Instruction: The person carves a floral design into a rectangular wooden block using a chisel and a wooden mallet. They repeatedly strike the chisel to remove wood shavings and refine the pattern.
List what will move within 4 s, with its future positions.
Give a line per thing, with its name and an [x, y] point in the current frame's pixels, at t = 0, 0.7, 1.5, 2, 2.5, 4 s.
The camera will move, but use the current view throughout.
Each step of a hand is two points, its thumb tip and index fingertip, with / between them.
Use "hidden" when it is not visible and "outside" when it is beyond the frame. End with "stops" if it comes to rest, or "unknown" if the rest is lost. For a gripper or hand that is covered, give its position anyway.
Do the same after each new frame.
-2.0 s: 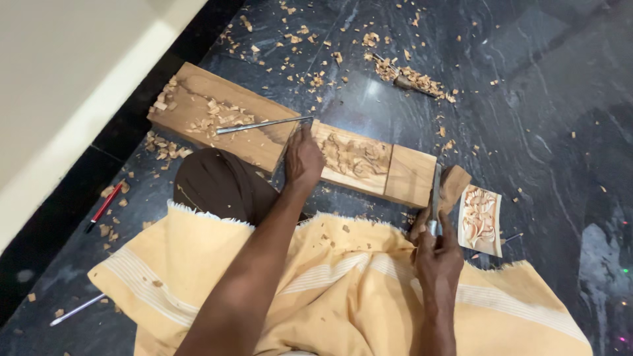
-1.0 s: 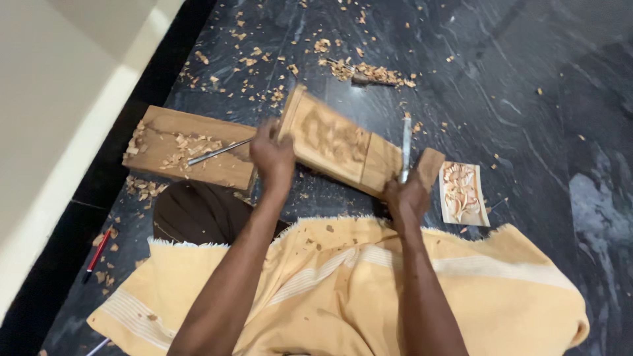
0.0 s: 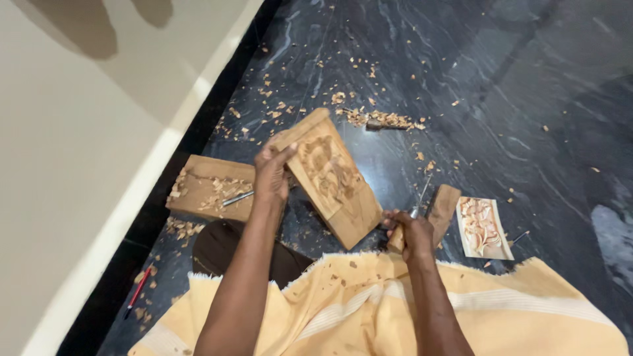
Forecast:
carved wooden block: [326, 178] [350, 189] [327, 204] [364, 199] [335, 194] [343, 203]
wooden-handled flat chisel: [411, 215] [434, 196] [412, 204] [441, 202] [409, 205] [417, 210]
wooden mallet: [440, 213] [440, 213] [440, 213] [423, 190] [448, 201] [448, 201]
left hand: [295, 148]/[288, 134] [387, 170]/[391, 154] [324, 236]/[329, 179] [372, 232]/[380, 177] [340, 224]/[349, 177] [354, 235]/[362, 186]
right hand: [396, 214]/[392, 213] [416, 189]/[423, 185] [401, 203]/[398, 201] [424, 209]/[434, 207] [395, 213]/[408, 213] [401, 215]/[414, 212]

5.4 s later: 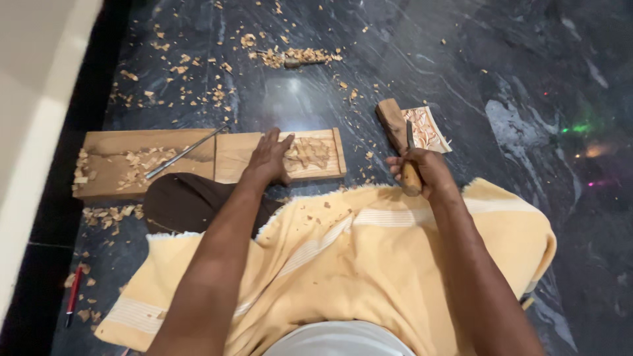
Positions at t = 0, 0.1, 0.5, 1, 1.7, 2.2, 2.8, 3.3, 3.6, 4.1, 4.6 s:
wooden-handled flat chisel: [410, 160] [413, 157] [406, 152] [404, 167] [399, 148] [387, 148] [379, 151] stops
wooden mallet: [395, 129] [395, 129] [395, 129] [395, 129] [392, 127] [473, 112] [488, 127] [485, 125] [483, 123] [481, 122] [431, 125]
left hand: [288, 183]/[293, 134] [286, 180]/[290, 131] [334, 187]/[341, 132] [399, 173]/[425, 149] [425, 153]/[427, 132] [415, 149]/[415, 132] [408, 148]/[405, 140] [413, 144]/[409, 136] [414, 147]/[407, 140] [410, 146]/[406, 138] [405, 146]/[408, 139]
right hand: [409, 155]/[402, 153] [410, 155]/[403, 152] [408, 142]/[395, 143] [412, 161]/[403, 154] [410, 141]/[407, 138] [470, 159]/[469, 154] [491, 163]/[488, 167] [490, 161]/[488, 165] [489, 158]/[487, 163] [488, 158]/[485, 163] [429, 176]/[447, 161]

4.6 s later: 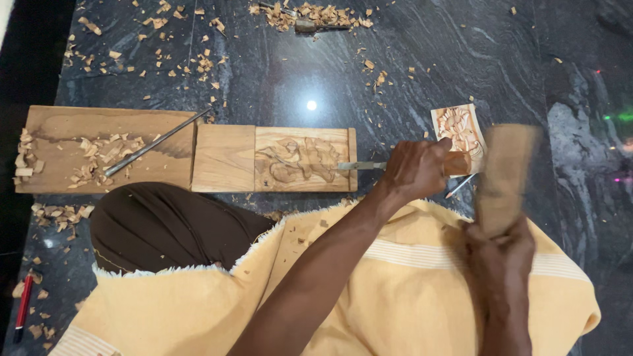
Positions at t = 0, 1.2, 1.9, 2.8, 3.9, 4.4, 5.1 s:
wooden mallet: [502, 186] [544, 190] [535, 187] [538, 187] [534, 191] [543, 187] [508, 179]
left hand: [436, 164]/[443, 155] [438, 171]/[440, 157] [441, 172]/[448, 152] [436, 174]/[441, 156] [455, 184]/[463, 165] [443, 182]/[449, 161] [433, 163]/[440, 156]
right hand: [465, 219]/[493, 202] [492, 209]/[515, 206] [486, 209]/[511, 205] [486, 210]/[511, 206] [488, 212]/[524, 201] [491, 211]/[524, 201] [465, 212]/[503, 189]

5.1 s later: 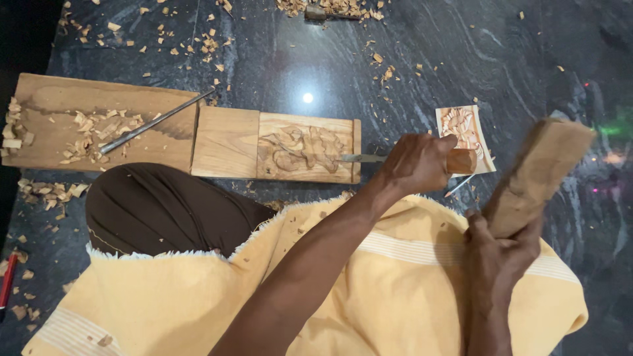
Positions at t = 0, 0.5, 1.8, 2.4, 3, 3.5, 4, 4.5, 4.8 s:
wooden-handled flat chisel: [408, 159] [407, 158] [409, 151] [405, 151] [403, 148] [401, 147] [402, 144] [394, 140] [388, 139]
wooden mallet: [529, 183] [531, 186] [516, 177] [492, 171] [489, 167] [511, 162] [523, 152] [487, 147] [498, 139]
left hand: [439, 163]/[446, 156] [437, 161]/[447, 152] [438, 154]/[446, 146] [436, 151]/[445, 144] [433, 145]/[440, 138] [432, 144]/[442, 133] [431, 148]/[439, 135] [429, 145]/[438, 114] [424, 142]/[426, 123]
right hand: [469, 212]/[507, 192] [466, 214]/[490, 199] [466, 206]/[490, 195] [458, 203]/[486, 185] [453, 201]/[483, 182] [457, 194]/[493, 174] [468, 197]/[523, 167] [476, 187]/[532, 153] [476, 182]/[538, 142]

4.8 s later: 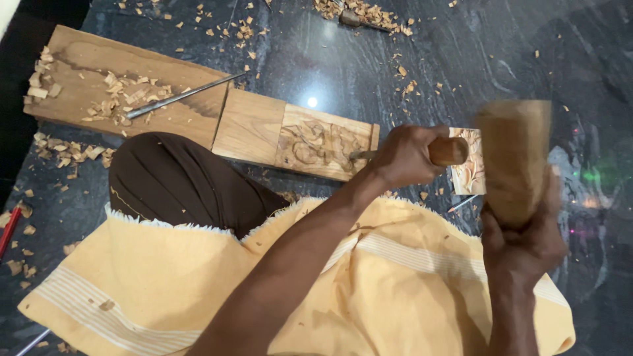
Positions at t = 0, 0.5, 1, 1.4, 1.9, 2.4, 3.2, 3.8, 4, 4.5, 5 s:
wooden-handled flat chisel: [408, 153] [433, 174] [419, 165] [417, 161] [416, 155] [416, 153] [412, 151] [413, 149] [412, 150] [407, 151] [427, 171]
wooden mallet: [514, 168] [576, 223] [572, 223] [571, 218] [544, 189] [521, 182] [543, 168] [503, 157] [500, 159] [494, 166] [566, 192]
left hand: [441, 161]/[447, 144] [486, 202]/[478, 178] [461, 178]/[459, 168] [454, 171]/[461, 156] [448, 159]/[456, 150] [447, 160]/[456, 146] [442, 158]/[451, 146] [446, 155]/[456, 137] [448, 156]/[457, 135] [443, 158]/[448, 141] [473, 190]/[467, 174]
right hand: [487, 204]/[551, 175] [529, 227]/[536, 232] [533, 229]/[538, 233] [525, 227]/[537, 230] [473, 212]/[505, 199] [468, 211]/[512, 192] [477, 198]/[542, 175] [486, 198]/[540, 172] [484, 198]/[542, 167] [478, 204]/[538, 175] [499, 213]/[540, 206]

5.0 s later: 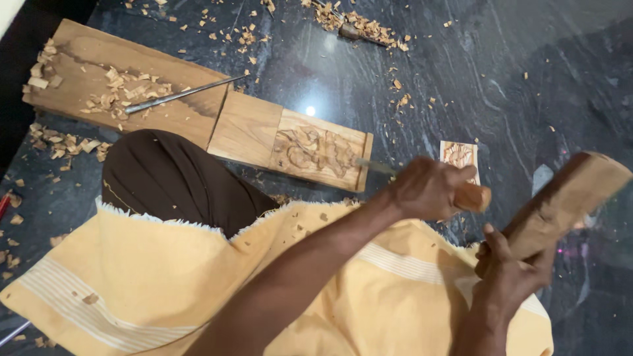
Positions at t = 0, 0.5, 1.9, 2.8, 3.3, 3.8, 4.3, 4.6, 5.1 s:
wooden-handled flat chisel: [421, 181] [415, 174] [413, 173] [411, 173] [409, 169] [407, 169] [407, 172] [406, 173] [405, 180]
wooden mallet: [554, 210] [559, 216] [545, 209] [501, 209] [487, 196] [496, 207] [502, 219] [477, 216] [491, 233]
left hand: [465, 202]/[461, 186] [461, 194]/[452, 173] [446, 183]/[449, 171] [438, 180]/[448, 171] [438, 172]/[447, 163] [436, 176]/[442, 169] [428, 182]/[433, 178] [423, 187]/[429, 183] [427, 194]/[433, 189]
right hand: [490, 226]/[528, 222] [498, 229]/[530, 224] [474, 232]/[515, 225] [446, 231]/[491, 216] [452, 223]/[478, 214] [445, 231]/[488, 217] [438, 239]/[472, 227] [434, 241]/[467, 229] [432, 249]/[487, 237]

